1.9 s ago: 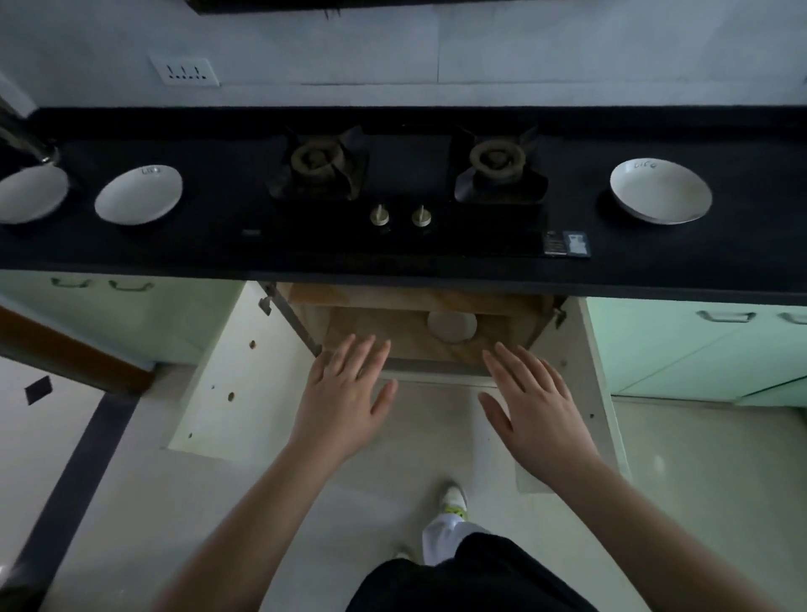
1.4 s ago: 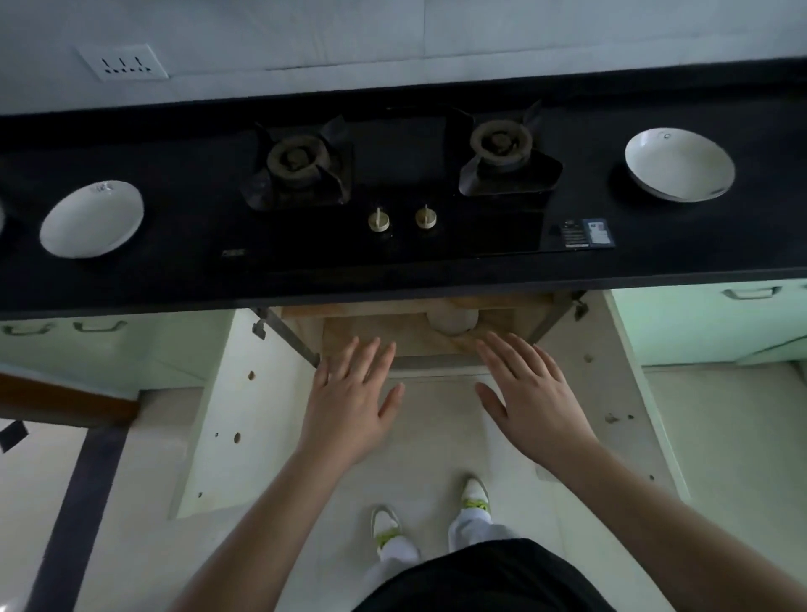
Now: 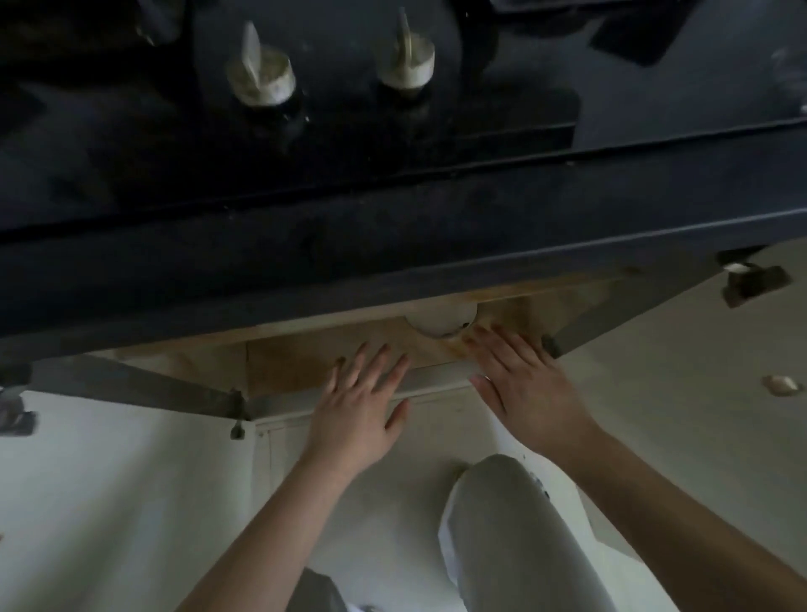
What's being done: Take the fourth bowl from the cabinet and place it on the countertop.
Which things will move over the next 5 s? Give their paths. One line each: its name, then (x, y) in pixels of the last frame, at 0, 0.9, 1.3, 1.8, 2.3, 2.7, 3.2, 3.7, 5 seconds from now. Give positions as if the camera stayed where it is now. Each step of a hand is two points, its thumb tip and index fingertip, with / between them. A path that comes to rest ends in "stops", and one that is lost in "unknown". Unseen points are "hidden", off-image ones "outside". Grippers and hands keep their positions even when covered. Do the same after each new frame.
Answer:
white bowl with cat pattern: (441, 315) (441, 315) (441, 315) (441, 315) (441, 315) (435, 319) (434, 326) (435, 335) (430, 372)
left hand: (409, 400)/(404, 356) (416, 360)/(414, 331) (421, 343)/(421, 318) (416, 349)/(418, 328) (416, 349)/(419, 338) (393, 310)/(391, 309) (383, 303)/(401, 313) (382, 315)/(400, 320) (377, 374)/(384, 358)
right hand: (475, 374)/(471, 343) (458, 362)/(455, 341) (451, 345)/(449, 325) (455, 355)/(454, 337) (453, 349)/(452, 340) (467, 317)/(469, 316) (491, 308)/(468, 313) (484, 320)/(470, 324) (484, 358)/(478, 351)

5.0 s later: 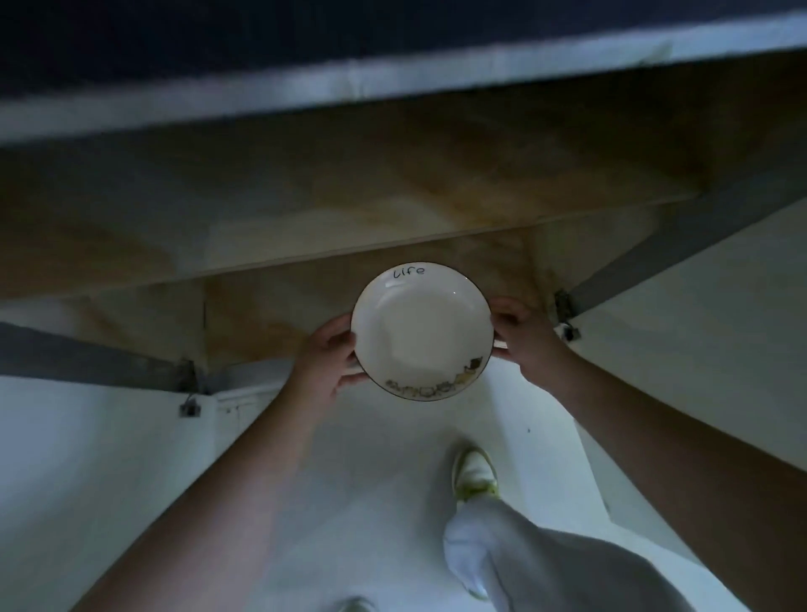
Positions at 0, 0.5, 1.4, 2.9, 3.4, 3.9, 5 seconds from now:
white bowl with cat pattern: (422, 331) (436, 603) hidden hidden hidden hidden hidden
left hand: (356, 335)/(364, 314) (292, 458)/(301, 408) unknown
right hand: (490, 314)/(482, 306) (567, 412)/(546, 381) unknown

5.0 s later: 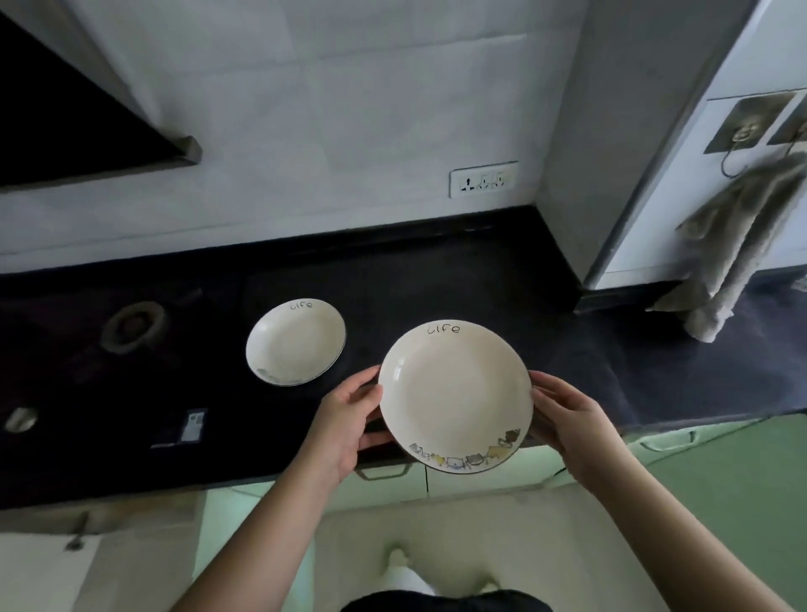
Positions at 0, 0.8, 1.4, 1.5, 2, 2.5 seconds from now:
white bowl with cat pattern: (455, 395) (437, 322) (455, 316) (457, 315) (465, 320) (469, 320)
left hand: (381, 387)/(384, 367) (383, 319)/(384, 307) (406, 315)/(404, 305) (408, 315)/(405, 306) (418, 318)/(416, 306) (423, 319)/(417, 309)
right hand: (532, 390)/(521, 377) (491, 314)/(486, 304) (501, 307)/(498, 298) (502, 306)/(500, 297) (513, 312)/(509, 306) (517, 312)/(514, 305)

